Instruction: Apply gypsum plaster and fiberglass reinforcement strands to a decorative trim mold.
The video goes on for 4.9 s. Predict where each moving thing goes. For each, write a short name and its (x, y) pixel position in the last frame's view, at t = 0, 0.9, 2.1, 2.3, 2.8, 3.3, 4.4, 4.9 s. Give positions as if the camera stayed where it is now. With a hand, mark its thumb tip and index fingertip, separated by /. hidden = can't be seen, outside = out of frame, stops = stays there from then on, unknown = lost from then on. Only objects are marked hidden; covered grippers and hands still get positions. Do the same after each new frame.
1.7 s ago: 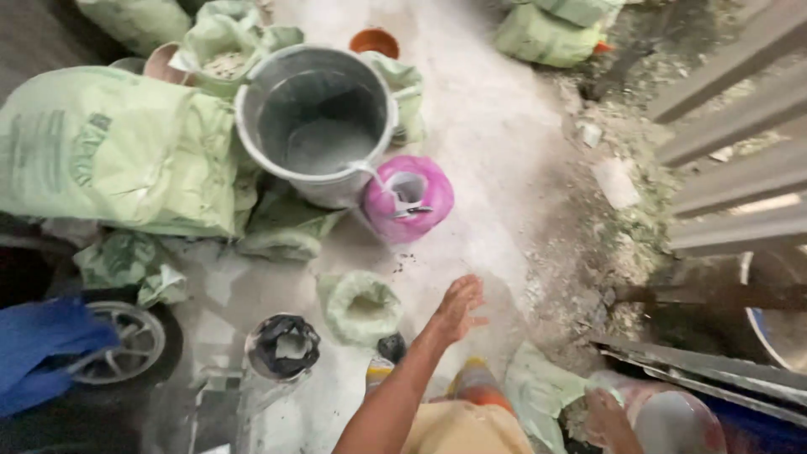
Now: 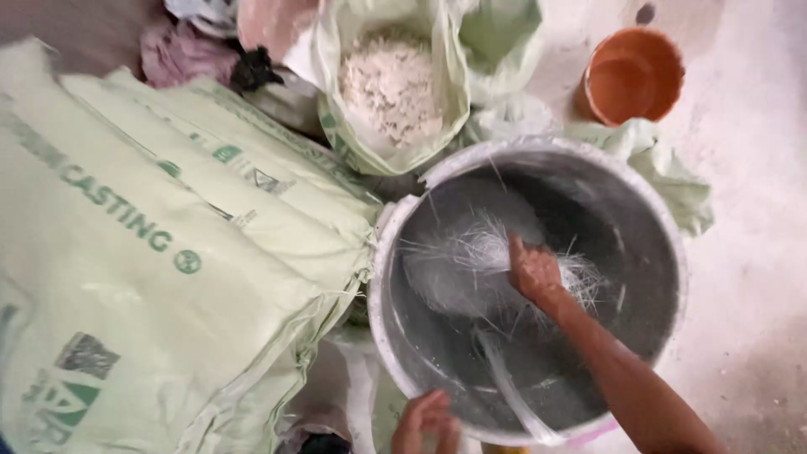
bundle of white fiberglass strands: (520, 260) (519, 280) outside outside hidden hidden hidden outside
left hand: (457, 427)/(438, 396) (540, 297)/(492, 227) outside unknown
right hand: (513, 262)/(515, 241) (538, 361)/(583, 215) outside outside outside outside outside outside

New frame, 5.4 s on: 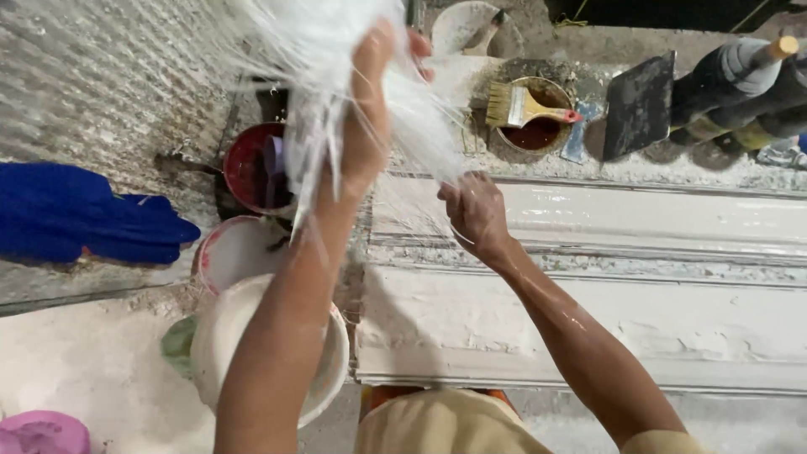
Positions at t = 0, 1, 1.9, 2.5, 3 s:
bundle of white fiberglass strands: (353, 63) (434, 65) (610, 99) (635, 93) (658, 88)
left hand: (373, 71)/(395, 33) (493, 71)/(514, 49) (663, 141)/(654, 101) (669, 118)/(702, 87) (693, 108)/(704, 81)
right hand: (446, 190)/(451, 209) (525, 211)/(522, 223) (628, 199)/(611, 221) (679, 223)/(656, 234) (701, 213)/(687, 230)

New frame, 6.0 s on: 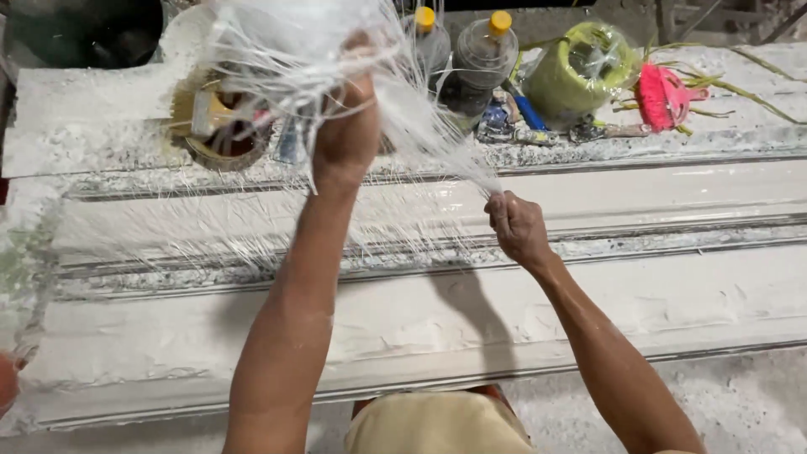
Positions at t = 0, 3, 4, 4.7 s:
bundle of white fiberglass strands: (340, 63) (565, 49) (666, 61) (710, 92)
left hand: (351, 61)/(364, 31) (557, 44)/(587, 13) (632, 101)/(662, 90) (697, 124)/(715, 104)
right hand: (495, 198)/(490, 218) (671, 174)/(656, 190) (736, 127)/(730, 135) outside/(805, 113)

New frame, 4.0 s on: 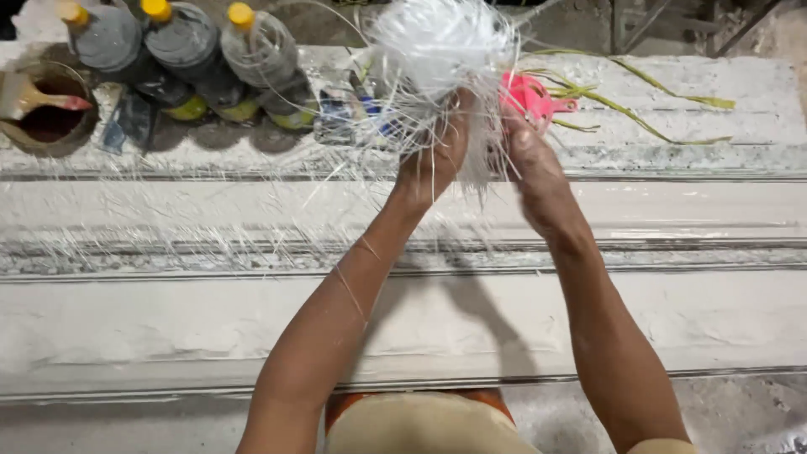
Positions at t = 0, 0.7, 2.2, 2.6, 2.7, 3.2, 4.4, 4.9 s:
bundle of white fiberglass strands: (444, 69) (514, 106) (597, 37) (572, 65) (628, 90) (660, 30) (741, 119) outside
left hand: (432, 110)/(452, 100) (501, 139)/(524, 119) (639, 27)/(631, 26) (583, 75)/(576, 75) (588, 114)/(608, 101) outside/(695, 12) (730, 155)/(735, 140) outside
right hand: (508, 146)/(511, 154) (632, 164)/(613, 136) (653, 177)/(635, 192) (665, 190)/(699, 168) (707, 122)/(663, 121) (704, 193)/(681, 202) outside/(781, 154) outside

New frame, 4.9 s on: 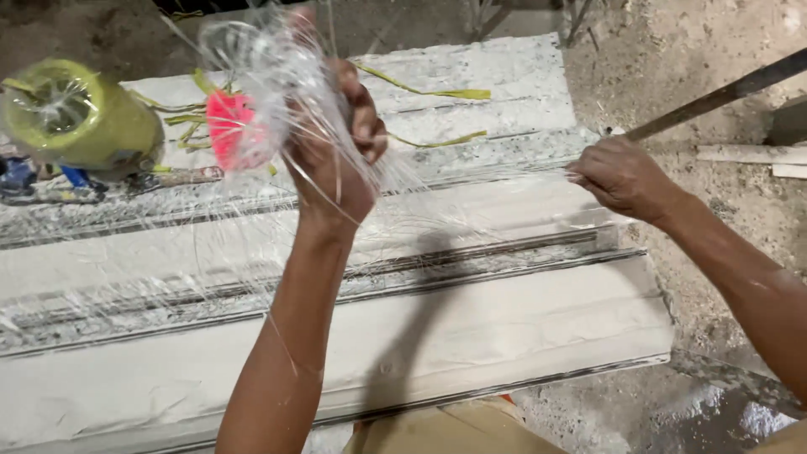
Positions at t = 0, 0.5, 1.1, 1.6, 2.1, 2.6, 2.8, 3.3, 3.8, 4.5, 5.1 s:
bundle of white fiberglass strands: (296, 88) (546, 78) (503, 81) (474, 120) (556, 127) (540, 72) (523, 98) (535, 142) (449, 77) (385, 138) (535, 152)
left hand: (299, 104)/(355, 87) (549, 48)/(576, 32) (495, 56)/(519, 56) (461, 88)/(485, 80) (565, 94)/(591, 94) (545, 52)/(549, 27) (529, 83)/(537, 63) (539, 114)/(550, 98) (455, 62)/(457, 31) (379, 112)/(388, 89) (536, 128)/(550, 112)
right hand: (573, 174)/(575, 175) (628, 132)/(628, 163) (585, 182)/(569, 191) (569, 196)/(569, 197) (601, 150)/(589, 137) (628, 195)/(627, 196) (630, 196)/(630, 198) (576, 174)/(565, 164) (578, 203)/(568, 205) (499, 206)/(509, 211) (581, 164)/(539, 138)

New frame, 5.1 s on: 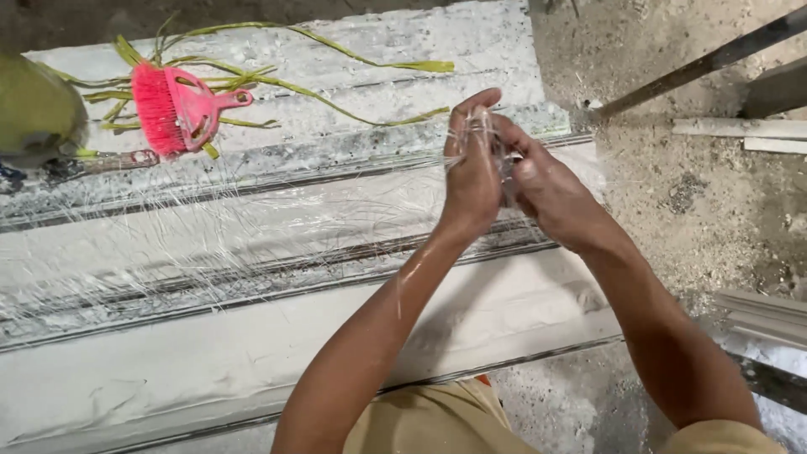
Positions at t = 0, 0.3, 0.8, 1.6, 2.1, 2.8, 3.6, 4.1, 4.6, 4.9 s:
bundle of white fiberglass strands: (483, 136) (438, 81) (362, 137) hidden hidden hidden hidden hidden hidden hidden
left hand: (482, 110)/(500, 90) (444, 57)/(445, 26) (361, 118)/(394, 106) (102, 114)/(120, 101) (263, 157)/(255, 152) (237, 220)/(235, 182) (71, 265)/(4, 231) outside outside outside
right hand: (527, 151)/(491, 119) (538, 175)/(529, 183) (453, 151)/(461, 110) (366, 204)/(372, 170) (195, 177)/(217, 137) (333, 195)/(341, 168) (303, 204)/(314, 154) (81, 310)/(100, 264) outside outside

